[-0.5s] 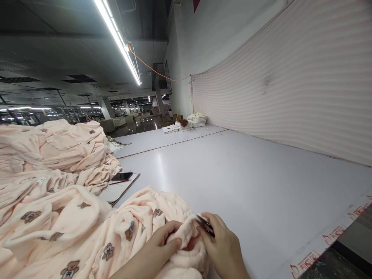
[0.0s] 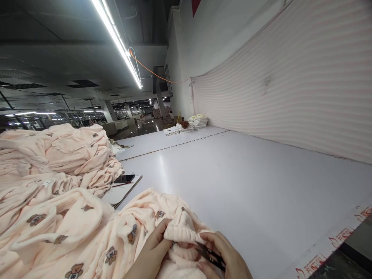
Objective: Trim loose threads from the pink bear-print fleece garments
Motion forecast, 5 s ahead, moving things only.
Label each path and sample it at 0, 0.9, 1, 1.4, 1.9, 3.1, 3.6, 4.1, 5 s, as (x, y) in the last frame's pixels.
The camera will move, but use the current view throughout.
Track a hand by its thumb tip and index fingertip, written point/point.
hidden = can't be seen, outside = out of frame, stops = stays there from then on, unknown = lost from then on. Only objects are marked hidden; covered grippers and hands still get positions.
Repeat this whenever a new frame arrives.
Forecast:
black thread snips: (202, 230) (192, 238) (196, 236) (202, 251) (210, 270) (209, 195) (205, 212) (213, 218) (194, 224)
pink bear-print fleece garment: (135, 238) (132, 239) (132, 240) (135, 241) (138, 243) (117, 239) (131, 235) (150, 226) (139, 230)
left hand: (177, 233)/(180, 228) (181, 241)/(186, 235) (177, 237)/(182, 234) unknown

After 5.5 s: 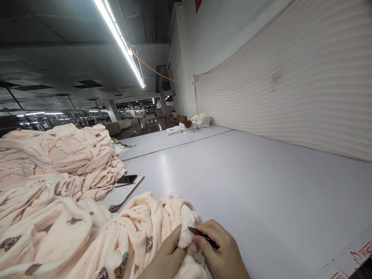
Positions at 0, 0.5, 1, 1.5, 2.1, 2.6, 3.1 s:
black thread snips: (202, 236) (208, 216) (199, 230) (196, 231) (203, 223) (211, 213) (190, 223)
pink bear-print fleece garment: (138, 240) (139, 238) (139, 237) (139, 237) (139, 237) (142, 233) (139, 232)
left hand: (191, 242)/(198, 230) (185, 235)/(185, 222) (174, 219)/(186, 214) (173, 218)/(188, 216) (181, 223)/(189, 219) (158, 213)/(152, 203) (179, 219)/(169, 207)
right hand: (199, 236)/(192, 230) (202, 214)/(197, 209) (196, 233)/(189, 224) (194, 234)/(188, 227) (198, 223)/(194, 212) (201, 209)/(203, 215) (179, 221)/(183, 218)

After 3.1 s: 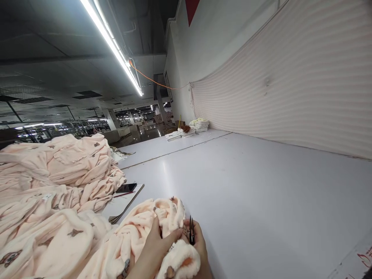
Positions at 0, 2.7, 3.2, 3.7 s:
black thread snips: (191, 231) hidden hidden (100, 226)
pink bear-print fleece garment: (139, 244) (262, 133) hidden hidden

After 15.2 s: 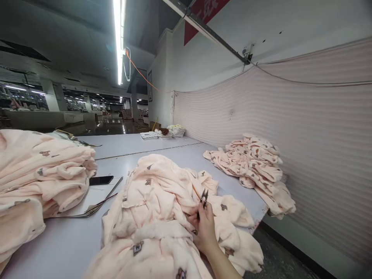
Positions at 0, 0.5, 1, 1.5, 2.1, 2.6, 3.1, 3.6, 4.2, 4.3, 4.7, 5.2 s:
black thread snips: (204, 199) (190, 194) (193, 178) (204, 195) (185, 214) (180, 213) (183, 207) (182, 209) (182, 210) (177, 214) (202, 207) (208, 217)
pink bear-print fleece garment: (166, 217) (165, 203) (167, 190) (169, 193) (168, 198) (164, 199) (164, 199) (164, 199) (165, 199) (165, 200) (168, 200) (172, 198)
right hand: (198, 202)/(197, 208) (188, 193)/(187, 188) (190, 175)/(189, 175) (197, 198)/(195, 196) (182, 218)/(180, 208) (178, 218)/(177, 212) (182, 209)/(180, 207) (179, 210)/(175, 207) (178, 213)/(175, 209) (177, 215)/(174, 209) (199, 204)/(196, 203) (204, 217)/(203, 218)

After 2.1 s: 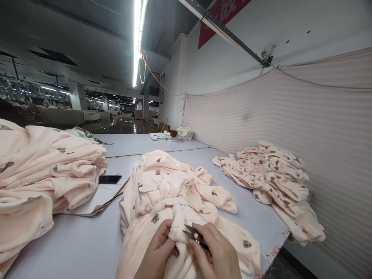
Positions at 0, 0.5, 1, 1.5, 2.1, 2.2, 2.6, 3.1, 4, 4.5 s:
black thread snips: (196, 236) (190, 234) (193, 225) (193, 229) (192, 229) (186, 234) (217, 230) (223, 242) (193, 241) (192, 232)
left hand: (182, 233)/(182, 230) (182, 234)/(183, 230) (165, 225)/(174, 219) (165, 224)/(178, 214) (165, 224)/(178, 215) (168, 226)/(181, 223) (164, 209)/(168, 200) (185, 222)/(184, 221) (179, 235)/(180, 230) (167, 223)/(171, 223)
right hand: (193, 240)/(191, 227) (188, 240)/(186, 231) (192, 228)/(190, 225) (190, 229)/(185, 225) (188, 233)/(184, 226) (187, 235)/(183, 227) (214, 226)/(209, 223) (218, 241)/(216, 241) (184, 245)/(185, 236) (189, 231)/(189, 232)

